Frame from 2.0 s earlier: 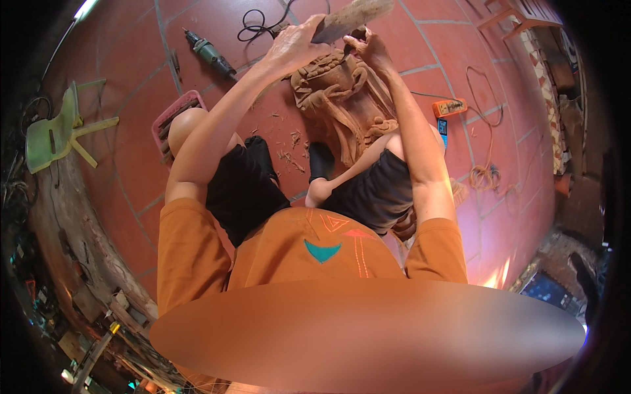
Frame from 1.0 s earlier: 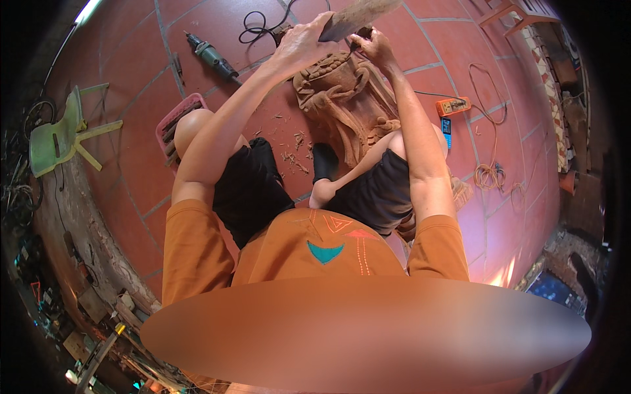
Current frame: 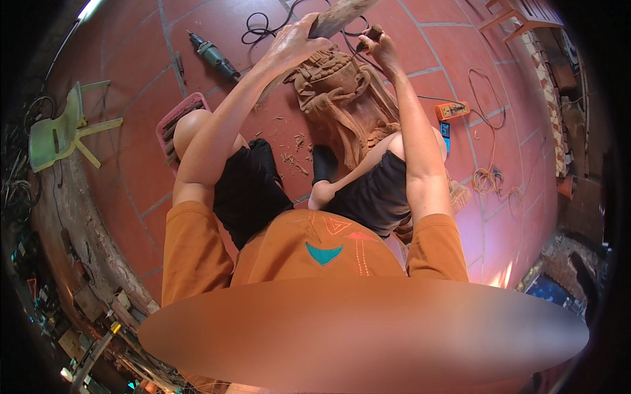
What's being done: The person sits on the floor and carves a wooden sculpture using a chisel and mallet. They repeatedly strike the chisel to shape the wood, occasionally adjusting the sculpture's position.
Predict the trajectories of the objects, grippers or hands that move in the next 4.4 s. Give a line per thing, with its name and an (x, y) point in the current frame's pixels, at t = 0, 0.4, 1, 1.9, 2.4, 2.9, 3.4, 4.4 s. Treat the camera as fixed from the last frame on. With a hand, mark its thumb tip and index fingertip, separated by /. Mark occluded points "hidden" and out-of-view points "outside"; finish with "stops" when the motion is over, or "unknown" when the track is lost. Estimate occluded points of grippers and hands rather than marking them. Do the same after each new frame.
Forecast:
long wooden mallet stick: (311, 34) (321, 33) (319, 34) (271, 55) (271, 54) (273, 56) (275, 56) (273, 62)
wooden-handled chisel: (365, 42) (365, 43) (368, 43) (346, 41) (342, 42) (339, 43) (330, 44) (337, 39)
left hand: (333, 45)/(319, 17) (341, 45)/(331, 16) (334, 47)/(325, 18) (302, 39)/(297, 19) (303, 43)/(295, 21) (303, 42)/(296, 22) (304, 49)/(291, 25) (297, 50)/(285, 31)
right hand: (357, 35)/(362, 34) (358, 36)/(360, 34) (361, 35)/(363, 34) (334, 41)/(344, 34) (330, 42)/(340, 35) (325, 45)/(335, 39) (324, 47)/(328, 39) (327, 39)/(335, 30)

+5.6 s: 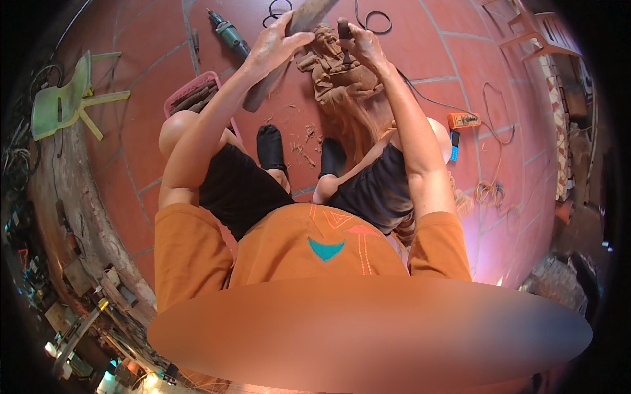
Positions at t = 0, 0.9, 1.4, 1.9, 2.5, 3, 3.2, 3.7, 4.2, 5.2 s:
long wooden mallet stick: (285, 47) (258, 48) (296, 107) (295, 113) (300, 115) (298, 115) (299, 115) (299, 115) (306, 94) (300, 110)
wooden-handled chisel: (345, 39) (380, 25) (391, 25) (357, 47) (354, 52) (354, 52) (354, 52) (355, 53) (344, 45) (351, 55)
left hand: (311, 38)/(303, 19) (281, 17)/(282, 23) (313, 115)/(304, 106) (310, 115)/(299, 111) (314, 120)/(304, 112) (311, 121)/(301, 116) (312, 121)/(302, 115) (312, 123)/(303, 117) (318, 109)/(301, 91) (313, 120)/(303, 112)
right hand: (335, 41)/(343, 31) (382, 7)/(386, 7) (379, 22)/(385, 23) (351, 54)/(355, 49) (349, 57)/(353, 51) (349, 57)/(351, 50) (350, 57)/(351, 50) (351, 61)/(350, 49) (344, 52)/(349, 41) (354, 68)/(353, 51)

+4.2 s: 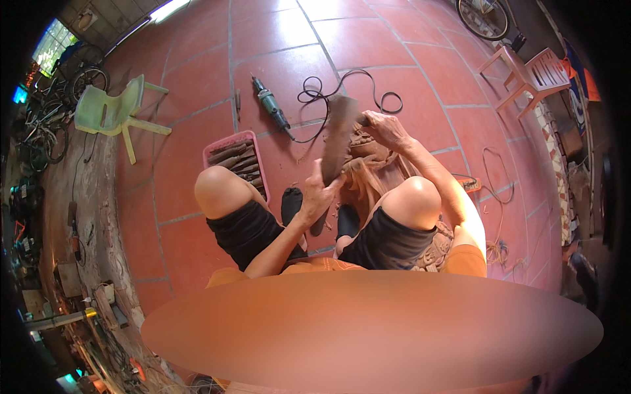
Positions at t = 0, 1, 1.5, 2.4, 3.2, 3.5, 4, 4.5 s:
long wooden mallet stick: (332, 161) (325, 174) (324, 175) (317, 175) (311, 178) (312, 177) (323, 162) (332, 147)
left hand: (341, 173)/(328, 157) (335, 183)/(328, 177) (334, 185)/(327, 177) (329, 182)/(322, 176) (322, 181)/(316, 179) (324, 184)/(316, 179) (337, 168)/(327, 162) (345, 147)/(335, 138)
right hand: (363, 129)/(367, 120) (370, 143)/(370, 129) (368, 139)/(369, 128) (361, 137)/(360, 124) (351, 133)/(354, 121) (355, 135)/(356, 121) (356, 136)/(359, 122) (357, 139)/(361, 126)

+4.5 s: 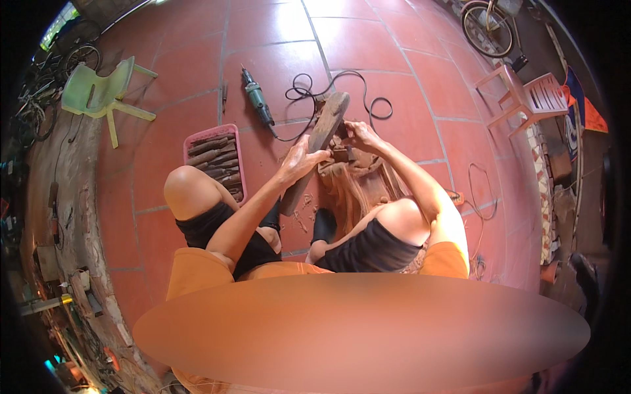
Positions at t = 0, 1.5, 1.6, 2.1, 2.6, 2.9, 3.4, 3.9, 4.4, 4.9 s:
wooden-handled chisel: (344, 135) (345, 135) (345, 134) (357, 131) (350, 137) (349, 137) (345, 136) (341, 140) stops

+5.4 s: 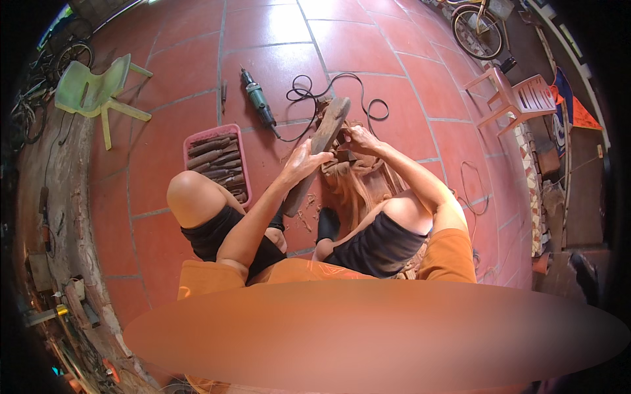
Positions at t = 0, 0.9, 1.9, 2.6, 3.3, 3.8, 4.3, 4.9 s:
long wooden mallet stick: (317, 153) (318, 153) (312, 151) (318, 166) (333, 169) (327, 172) (345, 148) (370, 152)
wooden-handled chisel: (342, 139) (347, 134) (355, 134) (367, 141) (370, 142) (393, 166) (385, 167) (379, 167)
left hand: (329, 154)/(318, 145) (332, 153)/(322, 147) (327, 152)/(318, 146) (332, 171)/(322, 165) (345, 182)/(333, 165) (338, 185)/(327, 173) (351, 159)/(359, 134) (370, 163)/(388, 140)
right hand: (340, 149)/(342, 135) (347, 146)/(346, 133) (354, 141)/(355, 132) (364, 151)/(364, 142) (366, 151)/(370, 144) (384, 171)/(386, 166) (378, 167)/(380, 163) (374, 165)/(378, 163)

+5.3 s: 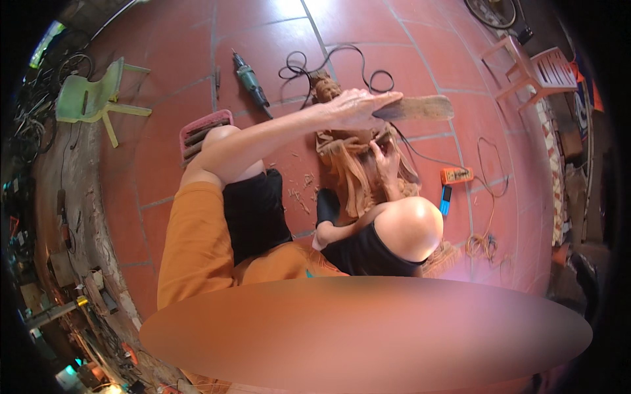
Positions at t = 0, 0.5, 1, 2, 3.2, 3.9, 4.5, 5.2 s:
long wooden mallet stick: (375, 111) (363, 124) (363, 115) (367, 135) (383, 139) (368, 144) (377, 155) (384, 148)
wooden-handled chisel: (379, 143) (378, 142) (389, 145) (389, 156) (390, 158) (393, 163) (393, 169) (398, 172)
left hand: (377, 127)/(393, 97) (370, 134)/(385, 103) (367, 128)/(384, 100) (372, 146)/(389, 116) (385, 154)/(402, 120) (370, 158)/(389, 127) (380, 163)/(399, 135) (391, 163)/(407, 130)
right hand: (371, 142)/(378, 137) (373, 144)/(379, 138) (377, 150)/(382, 146) (377, 156)/(382, 152) (380, 163)/(385, 158) (383, 165)/(387, 160) (384, 169)/(392, 166) (388, 173)/(390, 170)

